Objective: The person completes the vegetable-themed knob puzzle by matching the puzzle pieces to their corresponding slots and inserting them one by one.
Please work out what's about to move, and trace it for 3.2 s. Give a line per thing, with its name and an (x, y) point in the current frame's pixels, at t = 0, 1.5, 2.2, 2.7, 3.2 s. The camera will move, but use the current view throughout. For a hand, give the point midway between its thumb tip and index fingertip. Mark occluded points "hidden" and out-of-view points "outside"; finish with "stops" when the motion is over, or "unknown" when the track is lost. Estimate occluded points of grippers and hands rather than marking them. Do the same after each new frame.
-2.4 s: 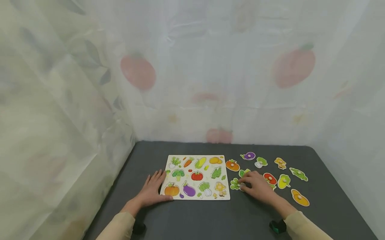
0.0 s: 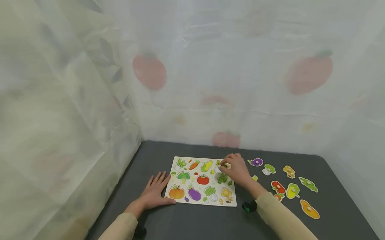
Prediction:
white radish puzzle piece with green leaves: (223, 167) (181, 163) stops
right hand: (216, 168) (177, 164) (175, 164) (175, 165) (184, 157)

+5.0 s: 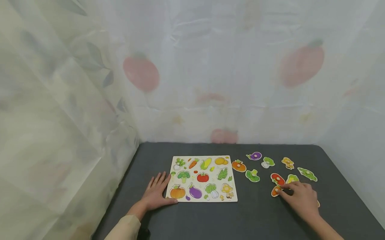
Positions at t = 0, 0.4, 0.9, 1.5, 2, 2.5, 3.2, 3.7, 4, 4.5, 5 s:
orange carrot puzzle piece: (276, 191) (276, 191) (276, 191) (276, 191) (275, 191) (275, 191) (267, 186) (245, 172) (234, 167) (215, 162) (201, 162)
right hand: (277, 191) (275, 193) (275, 194) (275, 194) (275, 194) (274, 195) (264, 189) (242, 174) (229, 169) (211, 163) (197, 162)

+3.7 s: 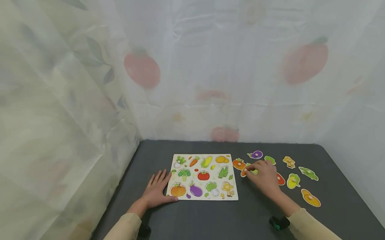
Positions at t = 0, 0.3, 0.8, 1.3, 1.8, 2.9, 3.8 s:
orange carrot puzzle piece: (246, 171) (235, 166) (216, 160) (202, 160) (195, 161) stops
right hand: (243, 173) (230, 168) (212, 162) (198, 161) (192, 162) (190, 163) (193, 159)

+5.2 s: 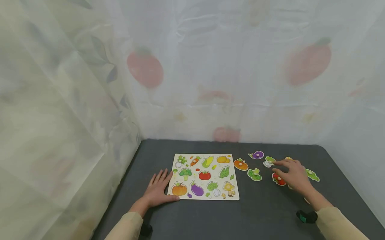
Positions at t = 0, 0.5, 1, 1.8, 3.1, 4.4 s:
right hand: (270, 168) (289, 178) (291, 182) (293, 183) (291, 179) (291, 179)

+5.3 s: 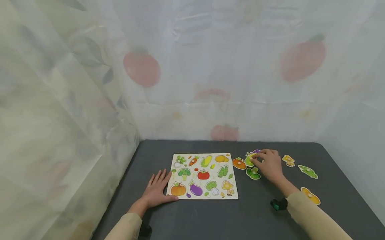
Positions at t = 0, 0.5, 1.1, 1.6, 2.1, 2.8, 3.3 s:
yellow corn puzzle piece: (251, 159) (222, 159) (208, 161) stops
right hand: (249, 161) (218, 160) (206, 160) stops

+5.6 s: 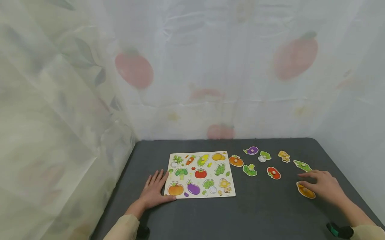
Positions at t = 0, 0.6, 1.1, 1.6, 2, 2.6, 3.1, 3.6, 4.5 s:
golden potato puzzle piece: (306, 190) (305, 190) (305, 190) (300, 185) (296, 184) (295, 184) (295, 184) (293, 178) (237, 157)
right hand: (296, 181) (301, 191) (303, 193) (297, 187) (293, 186) (292, 183) (292, 184) (290, 178) (234, 157)

